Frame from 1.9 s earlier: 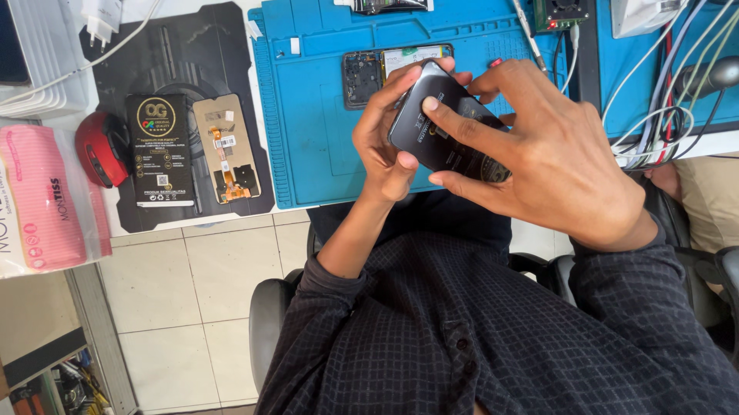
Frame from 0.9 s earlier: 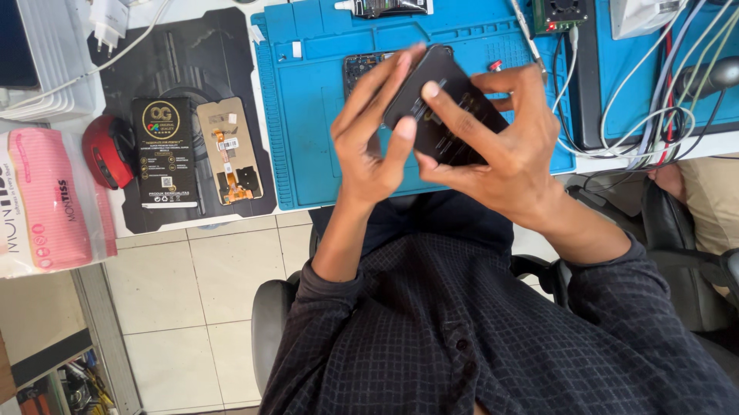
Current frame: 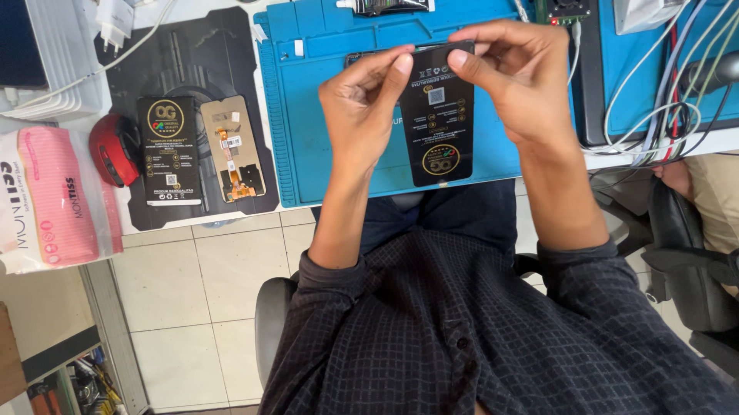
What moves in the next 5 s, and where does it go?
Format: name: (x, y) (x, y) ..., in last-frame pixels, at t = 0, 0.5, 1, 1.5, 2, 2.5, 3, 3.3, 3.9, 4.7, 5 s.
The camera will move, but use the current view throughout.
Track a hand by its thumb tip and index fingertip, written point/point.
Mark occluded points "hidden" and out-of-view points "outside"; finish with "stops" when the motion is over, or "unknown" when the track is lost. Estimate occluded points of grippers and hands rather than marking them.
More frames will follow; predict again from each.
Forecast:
phone screen assembly with black and gold printed film: (439, 115) (430, 123) (427, 113) (455, 54) (440, 37) (396, 54) (405, 52) (411, 59) (428, 101) (427, 114) (430, 114)
left hand: (406, 62)/(409, 46) (406, 58)/(411, 51) (397, 52)/(404, 42) (374, 92)/(385, 82) (375, 59)/(364, 28) (362, 18)/(345, 8) (355, 36)/(345, 11) (353, 43)/(356, 19) (406, 46)/(413, 35) (417, 66)/(419, 59) (428, 70)/(424, 61)
right hand: (452, 62)/(455, 37) (451, 58)/(448, 50) (451, 46)/(447, 44) (533, 15)/(520, 19) (501, 56)/(507, 47) (438, 106)/(452, 94) (430, 112)/(435, 102) (425, 119)/(428, 105) (454, 51)/(457, 34) (446, 69)/(445, 57) (447, 70)/(448, 56)

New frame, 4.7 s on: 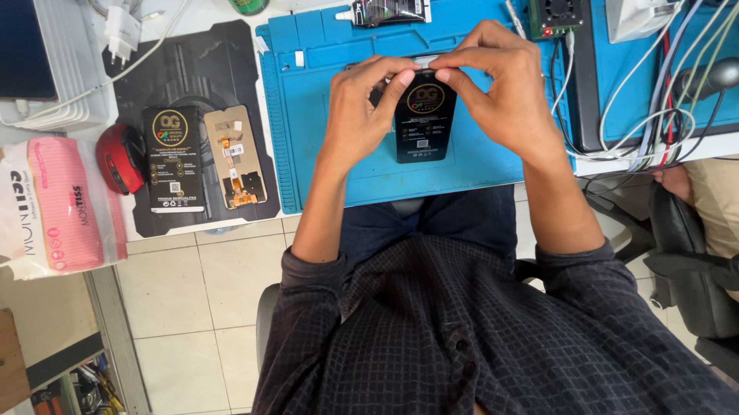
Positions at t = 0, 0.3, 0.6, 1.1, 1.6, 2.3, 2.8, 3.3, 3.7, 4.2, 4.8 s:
left hand: (413, 72)/(415, 65) (423, 75)/(420, 67) (416, 78)/(419, 69) (417, 83)/(412, 70) (412, 89)/(416, 69) (410, 121)/(410, 63) (406, 155)/(413, 57) (405, 106)/(409, 73) (405, 84)/(407, 75) (410, 135)/(408, 58) (408, 160)/(405, 58)
right hand: (441, 74)/(440, 63) (442, 76)/(443, 61) (444, 79)/(444, 67) (436, 79)/(440, 66) (453, 77)/(450, 64) (450, 112)/(447, 63) (446, 153)/(451, 55) (447, 108)/(447, 65) (451, 75)/(452, 69) (444, 127)/(447, 53) (444, 152)/(448, 56)

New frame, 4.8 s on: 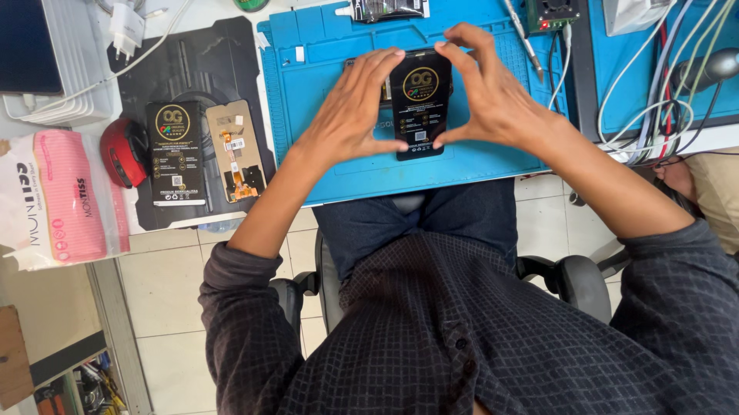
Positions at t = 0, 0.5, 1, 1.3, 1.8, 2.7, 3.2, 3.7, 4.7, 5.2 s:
phone screen assembly with black and gold printed film: (420, 106) (423, 108) (425, 102) (429, 100) (431, 88) (425, 92) (428, 99) (429, 101) (421, 96) (423, 91)
left hand: (404, 154)/(399, 51) (399, 72)/(398, 65) (396, 97)/(393, 51) (394, 96)/(398, 88) (385, 97)/(453, 85) (398, 95)/(449, 78) (397, 96)/(450, 94) (397, 99)/(451, 92) (389, 92)/(446, 84) (387, 88)/(446, 72)
right hand: (440, 146)/(441, 48) (450, 67)/(450, 54) (446, 86)/(447, 45) (459, 60)/(456, 37) (465, 32)/(461, 5) (419, 117)/(532, 23) (424, 92)/(540, 1) (420, 94)/(533, 6) (413, 95)/(495, 15) (416, 90)/(511, 14)

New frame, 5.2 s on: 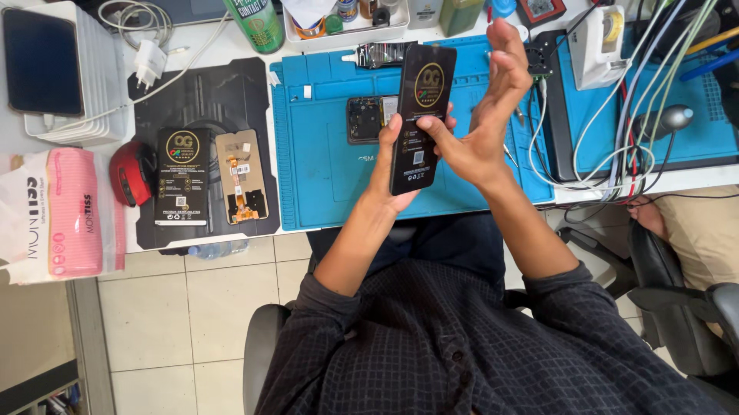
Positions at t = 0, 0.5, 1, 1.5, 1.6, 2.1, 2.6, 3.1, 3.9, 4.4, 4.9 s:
phone screen assembly with black and gold printed film: (423, 118) (418, 122) stops
left hand: (391, 115)/(440, 105) (391, 117)/(441, 110) (384, 115)/(418, 109) (385, 121)/(418, 113) (386, 122)/(419, 116) (384, 120)/(420, 112) (385, 122)/(420, 117) (385, 122)/(422, 115) (383, 120)/(419, 113) (388, 122)/(410, 109) (383, 121)/(406, 108)
right hand: (417, 116)/(495, 57) (412, 128)/(476, 80) (400, 131)/(452, 63) (409, 129)/(443, 79) (413, 120)/(446, 80) (400, 146)/(441, 78) (410, 125)/(452, 79) (410, 126)/(450, 84) (402, 141)/(446, 66) (420, 111)/(434, 70) (402, 147)/(431, 63)

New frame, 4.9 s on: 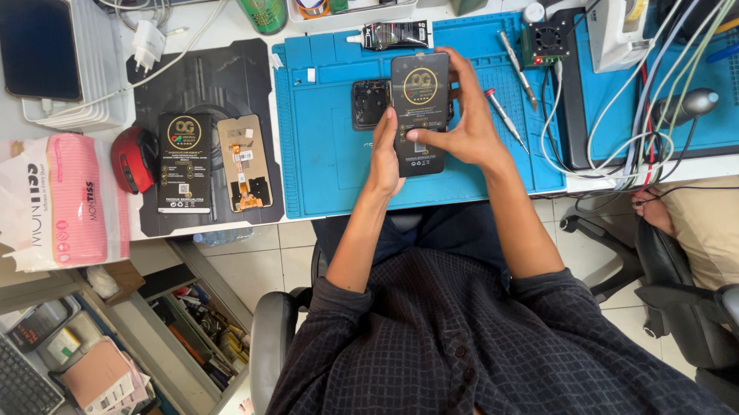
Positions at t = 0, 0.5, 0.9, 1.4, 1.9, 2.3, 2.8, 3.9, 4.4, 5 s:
left hand: (388, 110)/(412, 96) (389, 111)/(418, 102) (388, 112)/(413, 97) (387, 113)/(411, 97) (391, 111)/(418, 102) (393, 111)/(420, 103) (392, 111)/(417, 98) (425, 86)/(423, 79) (408, 85)/(415, 79) (409, 83)/(415, 71)
right hand: (407, 138)/(440, 47) (417, 114)/(435, 53) (415, 131)/(438, 56) (410, 142)/(435, 57) (417, 119)/(441, 56) (421, 114)/(445, 59) (412, 134)/(443, 56) (442, 82)/(447, 73) (443, 78)/(442, 71) (449, 74)/(442, 71)

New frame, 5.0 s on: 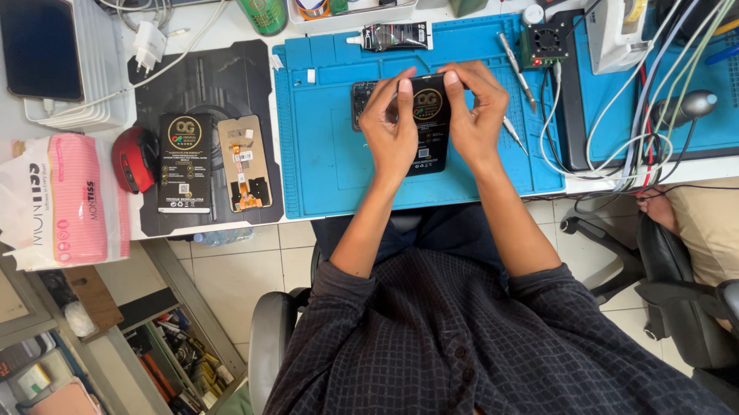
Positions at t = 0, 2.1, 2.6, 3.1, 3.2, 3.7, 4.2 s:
right hand: (448, 74)/(441, 71) (442, 80)/(442, 73) stops

